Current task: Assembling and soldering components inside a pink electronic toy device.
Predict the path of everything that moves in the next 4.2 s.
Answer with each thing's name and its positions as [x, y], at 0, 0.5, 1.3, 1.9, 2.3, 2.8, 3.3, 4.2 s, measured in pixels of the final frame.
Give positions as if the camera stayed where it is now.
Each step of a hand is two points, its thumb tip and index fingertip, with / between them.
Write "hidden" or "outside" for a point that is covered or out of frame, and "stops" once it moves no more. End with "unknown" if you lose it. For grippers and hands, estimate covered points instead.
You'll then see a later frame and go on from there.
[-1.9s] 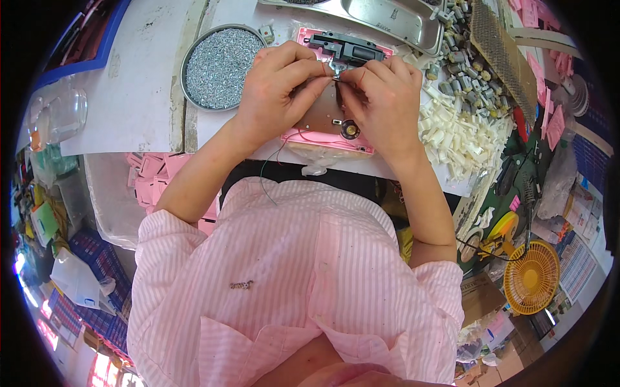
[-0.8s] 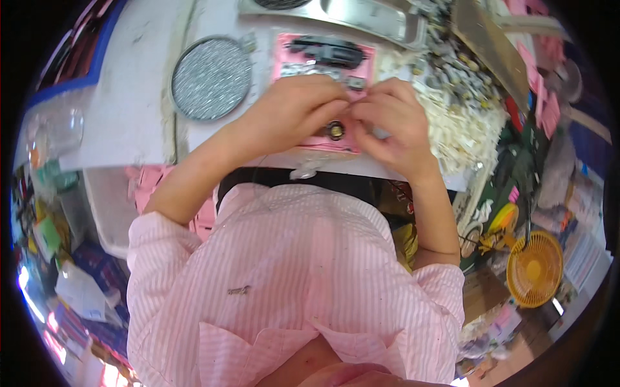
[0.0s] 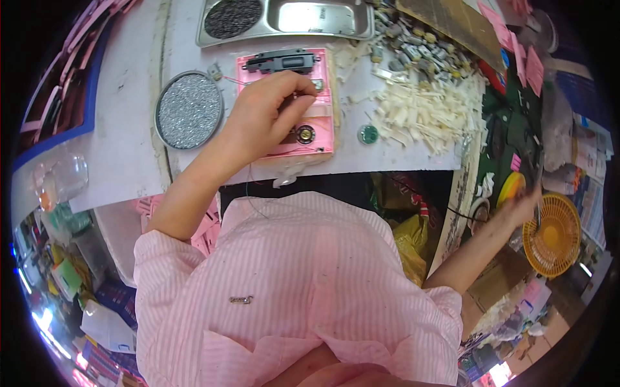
black soldering iron: [538, 201] [399, 139] [401, 118] [399, 118] [393, 119] [374, 126] [369, 118] [368, 118]
thin red wire: [302, 94] [308, 92] [236, 83] [233, 84] [233, 83] [319, 91] [318, 89] hidden
left hand: [307, 99]/[307, 93] [310, 95]/[306, 86] [313, 114]/[315, 103] [299, 126]/[304, 117] [303, 122]/[306, 113] [307, 93]/[309, 82] [312, 92]/[308, 84] unknown
right hand: [537, 185]/[533, 187] [393, 148]/[407, 135] [403, 131]/[418, 121] [399, 129]/[415, 119] [396, 131]/[412, 120] [378, 140]/[391, 126] [374, 134]/[386, 120] [374, 132]/[387, 118]

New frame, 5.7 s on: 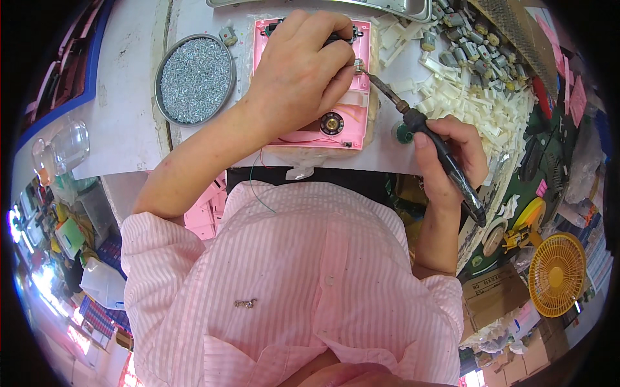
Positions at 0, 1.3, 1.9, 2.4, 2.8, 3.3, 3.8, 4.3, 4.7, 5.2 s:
black soldering iron: [425, 134] [443, 133] [426, 126] [432, 130] [435, 128] [445, 134] [452, 94] [367, 29] [373, 39] [427, 103]
thin red wire: hidden hidden [261, 37] [260, 37] [260, 41] [339, 65] [331, 53] [328, 48] [331, 47] [321, 47]
right hand: [414, 135]/[431, 123] [428, 133]/[447, 120] [411, 125]/[427, 112] [417, 128]/[434, 116] [421, 129]/[439, 116] [432, 133]/[451, 122] [435, 99]/[449, 72] [337, 43]/[346, 0] [347, 52]/[364, 15] [411, 111]/[429, 85]

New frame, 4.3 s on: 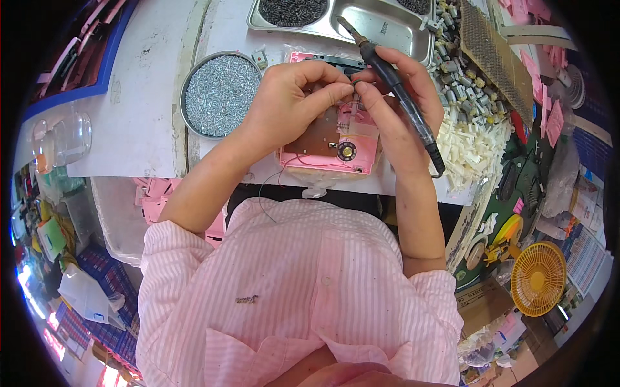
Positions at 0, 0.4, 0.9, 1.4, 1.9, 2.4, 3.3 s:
black soldering iron: [389, 77] [391, 85] [426, 138] [401, 137] [403, 139] [401, 132] [434, 149]
left hand: [346, 90]/[343, 87] [345, 92]/[340, 94] [334, 91]/[327, 85] stops
right hand: [364, 85]/[377, 51] [370, 93]/[387, 64] [414, 144]/[429, 124] [387, 143]/[396, 124] [390, 145]/[394, 127] [388, 135]/[391, 119] [421, 152]/[438, 138]

